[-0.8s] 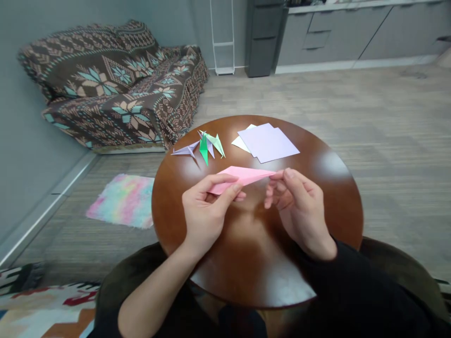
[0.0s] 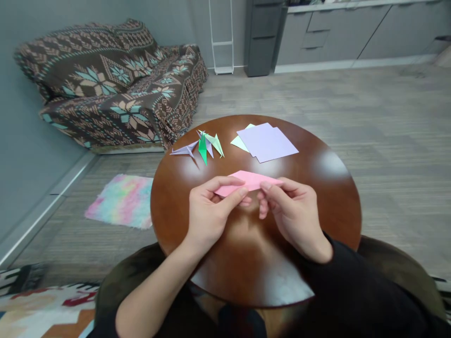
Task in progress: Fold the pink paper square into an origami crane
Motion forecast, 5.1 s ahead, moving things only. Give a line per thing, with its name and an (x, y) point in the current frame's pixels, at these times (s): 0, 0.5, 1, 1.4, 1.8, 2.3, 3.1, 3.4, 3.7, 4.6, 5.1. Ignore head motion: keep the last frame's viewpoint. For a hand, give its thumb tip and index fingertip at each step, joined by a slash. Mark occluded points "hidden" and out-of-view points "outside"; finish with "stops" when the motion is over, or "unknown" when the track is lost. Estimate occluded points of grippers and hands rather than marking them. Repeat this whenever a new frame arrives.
left hand: (249, 190)/(243, 183) (244, 187)/(239, 184) (244, 185)/(237, 175) (252, 191)/(246, 199) (250, 188)/(243, 197) (251, 188)/(244, 195) (249, 186)/(239, 197) (250, 187)/(241, 192) (244, 185)/(235, 189) (243, 184)/(238, 187) (253, 189)/(245, 199)
right hand: (260, 184)/(260, 194) (261, 182)/(258, 192) (247, 199)/(249, 210) (246, 196)/(248, 209) (245, 196)/(251, 213) (246, 195)/(253, 211) (245, 197)/(252, 210) (246, 195)/(253, 209) (245, 198)/(254, 211) (246, 198)/(254, 212) (247, 198)/(250, 207)

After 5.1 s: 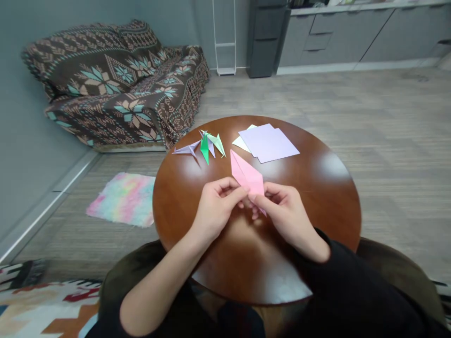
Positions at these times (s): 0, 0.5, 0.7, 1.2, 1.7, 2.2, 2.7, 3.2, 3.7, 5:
pink folded origami paper: (250, 178) (237, 171) (236, 171) (236, 168) (236, 167) (234, 169) (256, 201) (246, 184) (245, 195) (249, 203)
left hand: (254, 188)/(246, 198) (242, 180)/(235, 192) (241, 179)/(234, 189) (241, 179)/(234, 192) (256, 190)/(252, 200) (252, 190)/(249, 201) (254, 231)/(250, 238) (238, 174)/(234, 175) (247, 186)/(242, 197) (252, 190)/(246, 198)
right hand: (248, 196)/(251, 206) (251, 199)/(254, 203) (251, 200)/(253, 203) (251, 197)/(253, 205) (250, 195)/(250, 204) (248, 199)/(250, 205) (260, 185)/(264, 171) (246, 203)/(254, 191) (245, 197)/(250, 202) (254, 200)/(254, 203)

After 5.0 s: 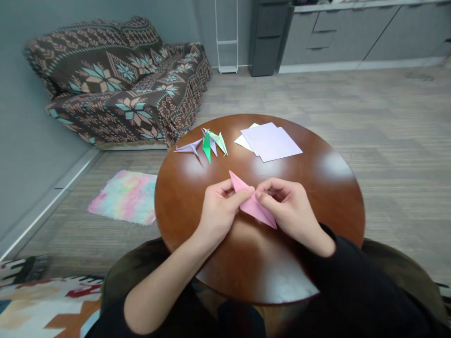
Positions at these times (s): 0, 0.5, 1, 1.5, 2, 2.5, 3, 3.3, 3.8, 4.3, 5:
pink folded origami paper: (252, 201) (226, 189) (245, 189) (238, 183) (255, 181) (255, 180) (252, 195) (252, 197) (251, 193) stops
left hand: (255, 188)/(249, 196) (231, 169)/(232, 178) (250, 199)/(243, 186) (248, 181)/(246, 179) (249, 187)/(244, 167) (251, 190)/(245, 190) (249, 203)/(247, 201) (251, 205)/(249, 198) (251, 201)/(248, 200) (249, 197)/(245, 197) (252, 198)/(246, 197)
right hand: (257, 198)/(257, 201) (260, 193)/(256, 197) (263, 183)/(266, 180) (251, 195)/(258, 182) (257, 195)/(259, 184) (257, 194)/(263, 187) (254, 207)/(259, 203) (252, 214)/(259, 205) (254, 202)/(254, 205) (252, 211)/(258, 207) (255, 198)/(258, 203)

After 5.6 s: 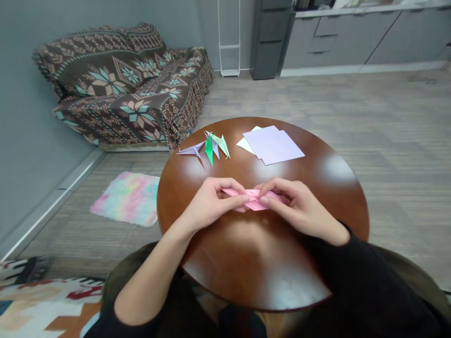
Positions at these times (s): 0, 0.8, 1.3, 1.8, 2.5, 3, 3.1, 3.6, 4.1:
pink folded origami paper: (254, 199) (256, 200) (256, 197) (255, 193) (249, 201) (256, 212) (254, 211) stops
left hand: (252, 201)/(248, 200) (254, 202)/(250, 203) (255, 196)/(241, 194) (260, 191)/(255, 187) (258, 194)/(251, 198) (267, 198)/(266, 206) (265, 199)/(262, 207) (266, 200)/(264, 206) (263, 198)/(259, 207)
right hand: (260, 201)/(260, 201) (258, 203)/(261, 208) (262, 201)/(267, 205) (259, 199)/(262, 194) (259, 193)/(262, 194) (258, 192)/(260, 197) (259, 191)/(261, 198) (258, 191)/(262, 200) (254, 195)/(258, 200)

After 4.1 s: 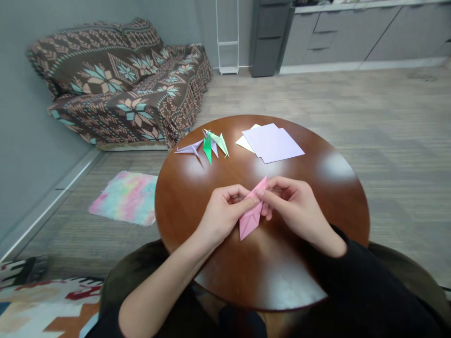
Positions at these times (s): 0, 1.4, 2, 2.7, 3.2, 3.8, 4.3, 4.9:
pink folded origami paper: (252, 207) (252, 217) (253, 225) (253, 221) (253, 226) (249, 214) (254, 210) (254, 208)
left hand: (263, 197)/(258, 206) (263, 196)/(261, 202) (267, 204)/(260, 207) (271, 206)/(263, 207) (269, 209)/(263, 209) (256, 191)/(248, 189) (258, 190)/(252, 185) (258, 198)/(252, 203)
right hand: (253, 195)/(258, 200) (256, 193)/(260, 197) (254, 196)/(261, 203) (252, 199)/(260, 202) (264, 184)/(266, 201) (253, 197)/(260, 193) (255, 192)/(255, 192) (254, 202)/(253, 210)

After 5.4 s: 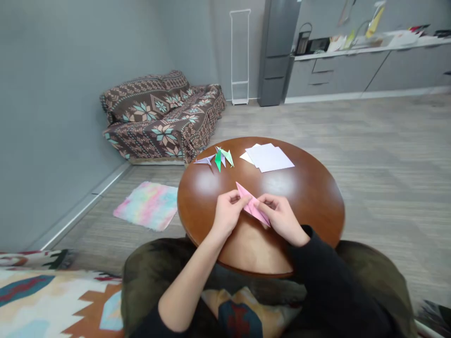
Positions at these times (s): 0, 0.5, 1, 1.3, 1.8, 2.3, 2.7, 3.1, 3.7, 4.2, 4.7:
pink folded origami paper: (252, 205) (256, 190) (247, 189) (249, 189) (243, 200) (245, 193) (243, 198) (245, 182) (248, 192) (243, 194) (245, 196)
left hand: (252, 196)/(251, 201) (258, 182)/(253, 189) (250, 186)/(249, 194) (251, 185)/(251, 192) (243, 193)/(246, 200) (249, 195)/(250, 195) (244, 200)/(243, 192) (233, 177)/(235, 175) (253, 192)/(251, 193) (244, 186)/(240, 193) (250, 190)/(248, 195)
right hand: (252, 202)/(254, 211) (252, 193)/(254, 202) (246, 194)/(247, 203) (249, 197)/(249, 203) (253, 186)/(245, 195) (246, 192)/(251, 198) (249, 193)/(253, 191) (251, 190)/(252, 193) (248, 193)/(250, 198) (241, 195)/(244, 200) (244, 192)/(247, 198)

